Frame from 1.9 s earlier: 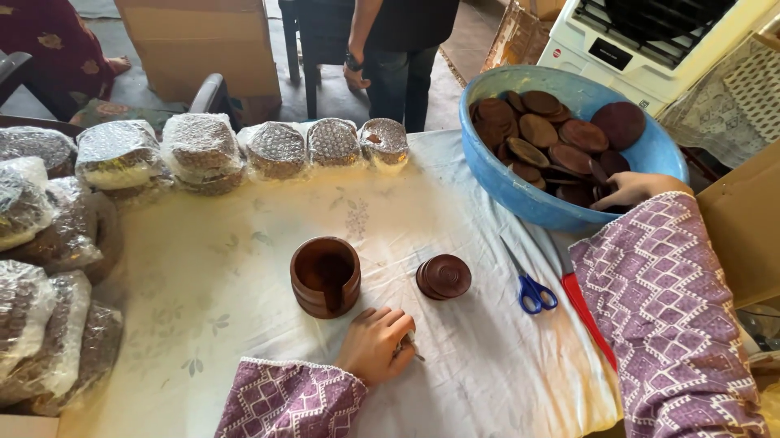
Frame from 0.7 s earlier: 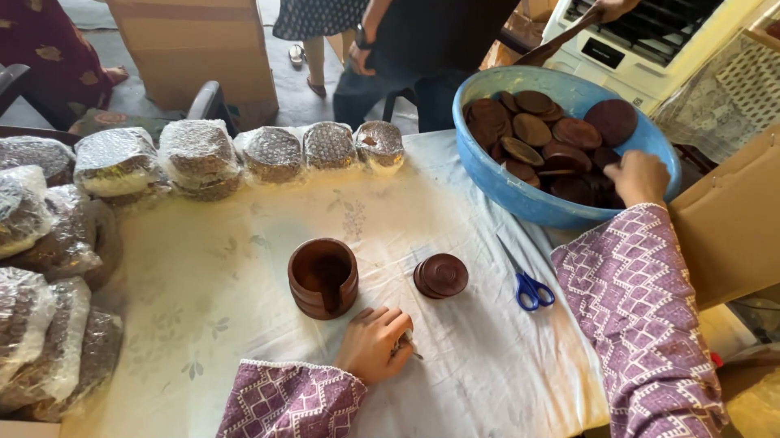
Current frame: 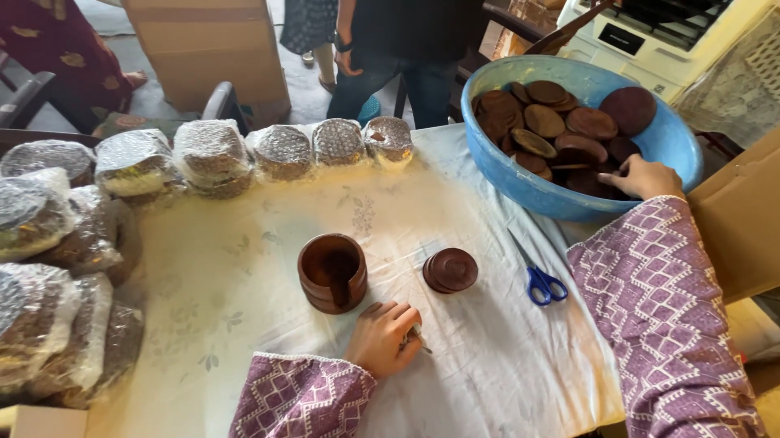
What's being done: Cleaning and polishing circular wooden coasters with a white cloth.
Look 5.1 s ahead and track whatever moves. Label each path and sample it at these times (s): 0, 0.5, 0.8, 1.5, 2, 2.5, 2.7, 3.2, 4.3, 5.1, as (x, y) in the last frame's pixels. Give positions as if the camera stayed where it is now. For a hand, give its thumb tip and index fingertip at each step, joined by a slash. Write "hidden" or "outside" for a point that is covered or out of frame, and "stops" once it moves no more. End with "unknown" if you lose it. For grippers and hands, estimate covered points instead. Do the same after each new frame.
white cloth: (413, 336) (410, 338) (411, 333) (410, 334) (411, 333) (411, 334) (413, 333) (400, 313) (508, 218) (528, 211)
handful of wooden coasters: (600, 183) (619, 130) (516, 204) (505, 227) stops
stack of wooden coasters: (450, 270) (450, 270) (450, 270) (450, 270) (450, 270) (444, 274) (448, 268) (478, 266) (476, 259) (465, 273)
left hand: (415, 339)/(411, 328) (416, 341)/(412, 327) (415, 338)/(411, 324) (416, 337)/(411, 325) (416, 337)/(411, 325) (416, 336)/(413, 325) (417, 337)/(414, 326) (409, 311)/(396, 296) (479, 261)/(477, 253) (506, 272)/(508, 257)
right hand: (598, 180)/(625, 174) (625, 135)/(643, 121) (513, 200)/(511, 180) (460, 295)/(436, 241) (470, 263)/(457, 237) (444, 293)/(431, 263) (441, 266)/(439, 245) (419, 291)/(388, 281) (520, 221)/(548, 191) (552, 209)/(560, 200)

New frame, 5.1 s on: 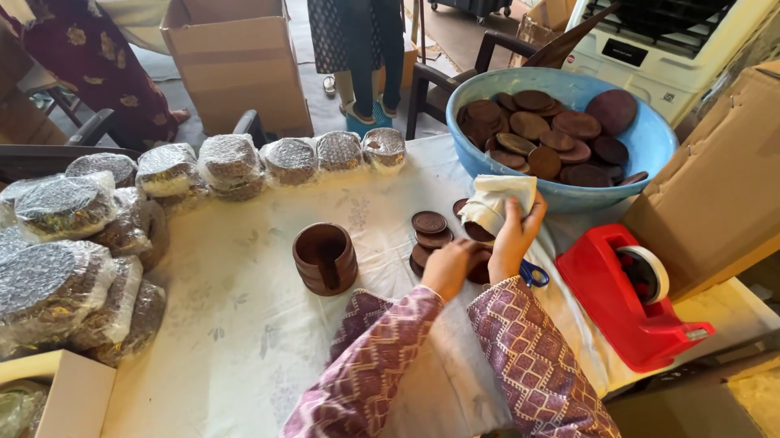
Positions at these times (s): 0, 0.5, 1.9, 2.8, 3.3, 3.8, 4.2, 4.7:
white cloth: (497, 201) (423, 231) (368, 306) (362, 306) (371, 304) (383, 297) (371, 278) (363, 288)
round dark wooden coaster: (469, 248) (389, 250) (369, 282) stops
left hand: (484, 260)/(487, 247) (364, 250)/(370, 240) (354, 277)/(377, 267) (355, 276)/(379, 266) (353, 274)/(379, 264) (353, 275)/(379, 263) (355, 276)/(380, 274) (351, 276)/(378, 267)
right hand: (518, 198)/(526, 189) (429, 224)/(431, 213) (381, 304)/(368, 295) (368, 308)/(358, 302) (379, 311)/(366, 305) (384, 306)/(376, 301) (375, 288)/(366, 280) (376, 290)/(366, 286)

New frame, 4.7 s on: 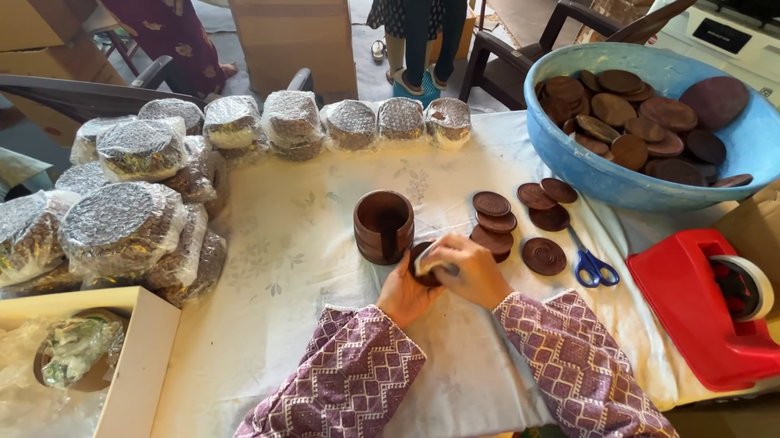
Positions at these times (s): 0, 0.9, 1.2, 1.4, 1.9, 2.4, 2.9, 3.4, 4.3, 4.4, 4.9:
white cloth: (427, 263) (429, 283) (423, 254) (427, 274) (414, 264) (430, 251) (441, 262) (429, 245) (424, 254) (433, 246) (431, 281)
right hand: (439, 266)/(430, 261) (440, 280)/(434, 273) (437, 261)/(429, 251) (436, 283)/(428, 280) (427, 270)/(418, 263) (439, 259)/(431, 250) (441, 277)/(441, 275) (437, 255)/(428, 244) (436, 263)/(425, 254) (442, 257)/(431, 248) (428, 286)/(423, 277)

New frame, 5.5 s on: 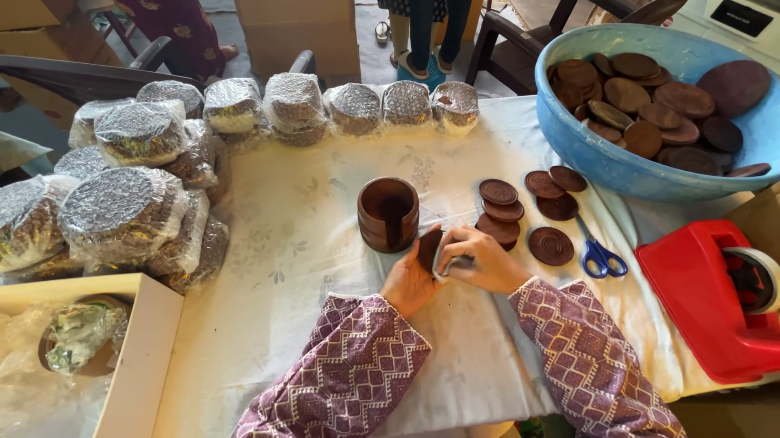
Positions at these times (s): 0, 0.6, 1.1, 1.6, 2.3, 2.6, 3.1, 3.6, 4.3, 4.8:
white cloth: (441, 259) (446, 262) (432, 279) (430, 241) (433, 233) (439, 255) (441, 239) (434, 240) (423, 258) (437, 252)
left hand: (415, 237)/(439, 226) (416, 236)/(439, 222) (416, 237)/(439, 225) (415, 237)/(438, 230) (414, 238)/(440, 235) (415, 235)/(438, 222) (416, 238)/(438, 230) (413, 236)/(435, 223) (413, 237)/(435, 224) (411, 238)/(432, 241)
right hand: (449, 269)/(442, 265) (447, 268)/(444, 266) (437, 277)/(433, 273) (440, 253)/(430, 243) (445, 245)/(436, 236) (443, 273)/(437, 270) (446, 243)/(437, 234) (445, 246)/(435, 236) (436, 266)/(425, 261) (427, 270)/(424, 239)

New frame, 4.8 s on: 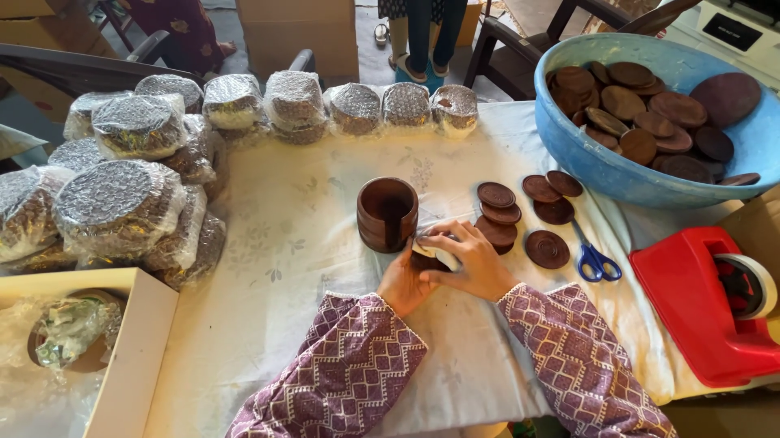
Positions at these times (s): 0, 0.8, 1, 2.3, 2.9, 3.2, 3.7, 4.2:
white cloth: (436, 252) (457, 236) (448, 241) (447, 259) (436, 254) (445, 252) (439, 252) (432, 278)
right hand: (426, 270)/(423, 240) (441, 244)/(451, 235) (440, 241)/(445, 231) (444, 264)/(431, 255) (439, 252)/(426, 238) (439, 259)/(428, 247) (436, 250)/(426, 236) (433, 273)/(420, 259)

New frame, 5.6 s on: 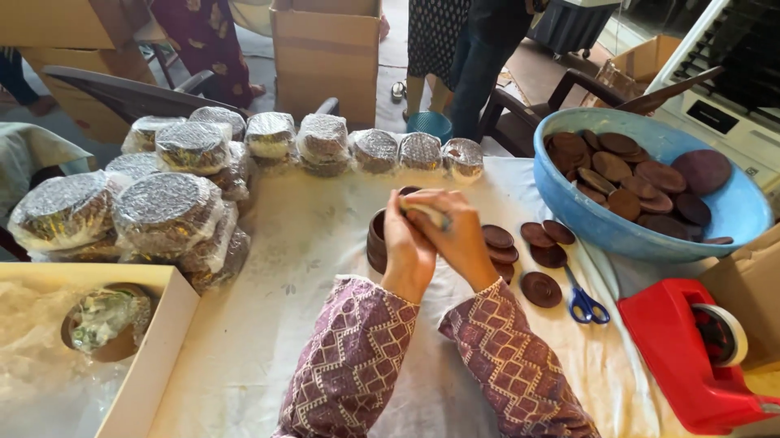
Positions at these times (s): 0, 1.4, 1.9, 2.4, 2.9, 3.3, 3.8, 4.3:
white cloth: (424, 213) (434, 226) (434, 216) (424, 213) (418, 217) (417, 213) (421, 215) (429, 211)
round dark wooden coaster: (411, 200) (417, 221) (425, 225) (424, 230) (407, 211) (409, 208) (409, 209) (408, 202)
left hand: (394, 196)/(403, 189) (399, 209)/(421, 199) (400, 211)/(421, 200) (411, 205)/(428, 199) (397, 196)/(418, 190) (396, 196)/(421, 190) (395, 201)/(421, 190) (389, 189)/(417, 175)
right hand: (424, 205)/(424, 188) (436, 237)/(424, 225) (436, 230)/(425, 219) (429, 225)/(415, 210) (429, 228)/(413, 207) (427, 228)/(410, 206) (430, 234)/(413, 208) (433, 233)/(415, 213)

